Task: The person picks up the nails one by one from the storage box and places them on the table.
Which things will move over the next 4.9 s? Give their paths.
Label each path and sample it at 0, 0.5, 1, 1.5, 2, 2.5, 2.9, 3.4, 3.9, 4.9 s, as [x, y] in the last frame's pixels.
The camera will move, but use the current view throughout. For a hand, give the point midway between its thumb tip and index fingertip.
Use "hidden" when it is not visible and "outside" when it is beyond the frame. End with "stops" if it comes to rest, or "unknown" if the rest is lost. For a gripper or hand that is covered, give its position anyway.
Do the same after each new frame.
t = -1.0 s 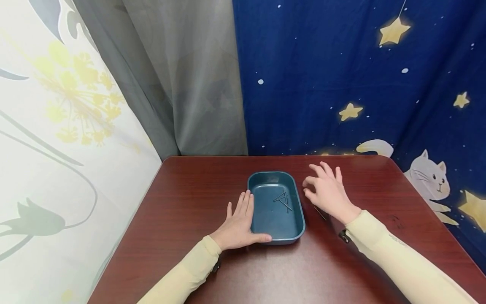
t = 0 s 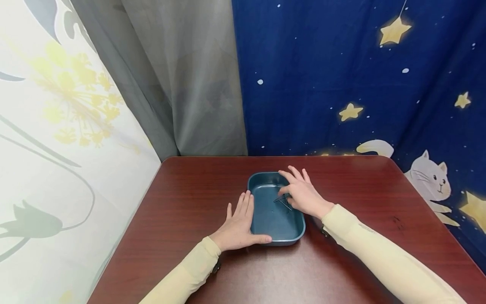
thin metal nail: hidden hidden hidden hidden [274, 207] [275, 201] [280, 199] [293, 195] [309, 192] [329, 199]
right hand: [280, 199] [278, 200] [278, 201] [278, 203] [278, 207] [278, 204] [284, 203] [297, 199] [315, 197] [336, 205]

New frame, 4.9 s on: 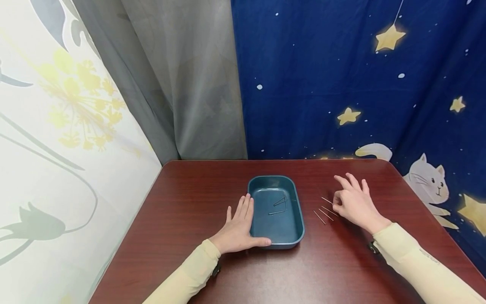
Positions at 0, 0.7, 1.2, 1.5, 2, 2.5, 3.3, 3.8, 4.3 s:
left hand: [257, 219] [257, 219] [257, 219] [258, 219] [261, 208] [265, 207] [267, 211] stops
right hand: [335, 207] [339, 211] [339, 212] [339, 212] [332, 206] [308, 200] [288, 202] [287, 205] unknown

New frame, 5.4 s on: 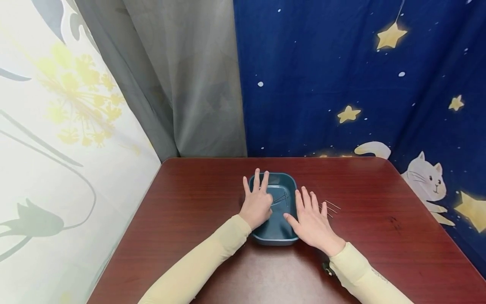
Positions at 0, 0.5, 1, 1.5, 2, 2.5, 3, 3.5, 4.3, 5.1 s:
thin metal nail: [276, 203] [271, 202] [255, 196] [239, 199] [231, 203] [229, 205] stops
left hand: [266, 208] [260, 205] [242, 199] [228, 201] [221, 209] [218, 211] [218, 213] [221, 206] [263, 188] [271, 202]

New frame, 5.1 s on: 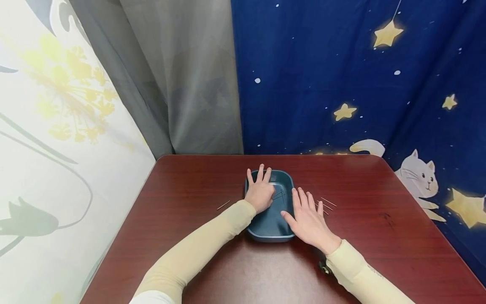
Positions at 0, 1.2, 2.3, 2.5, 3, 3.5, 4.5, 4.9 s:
thin metal nail: [278, 197] [279, 196] [277, 195] [273, 195] [258, 191] [240, 186] [226, 203] [226, 203]
left hand: [267, 200] [270, 198] [266, 198] [262, 199] [248, 197] [230, 193] [218, 212] [218, 213]

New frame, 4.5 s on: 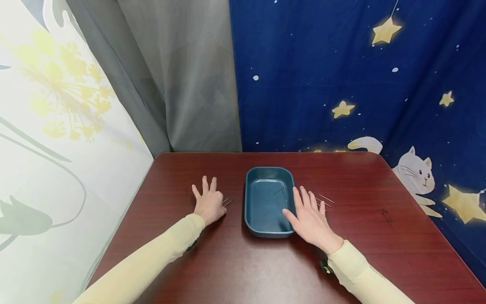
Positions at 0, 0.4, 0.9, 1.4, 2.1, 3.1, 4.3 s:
left hand: [217, 210] [216, 211] [217, 206] [232, 186] [269, 187] [278, 192] [274, 187]

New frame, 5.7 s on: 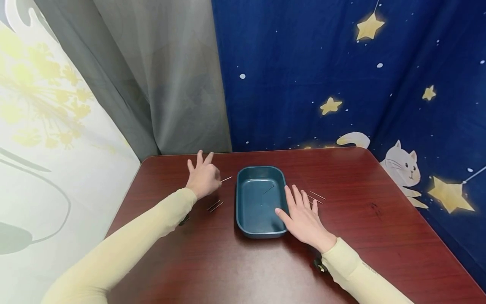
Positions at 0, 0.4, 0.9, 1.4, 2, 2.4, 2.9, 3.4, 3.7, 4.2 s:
thin metal nail: [226, 179] [216, 188] [211, 197] [210, 201] [210, 201] [212, 200] hidden hidden hidden hidden
left hand: [215, 184] [204, 194] [199, 203] [198, 205] [198, 205] [205, 193] [248, 181] [264, 182] [265, 185] [267, 186]

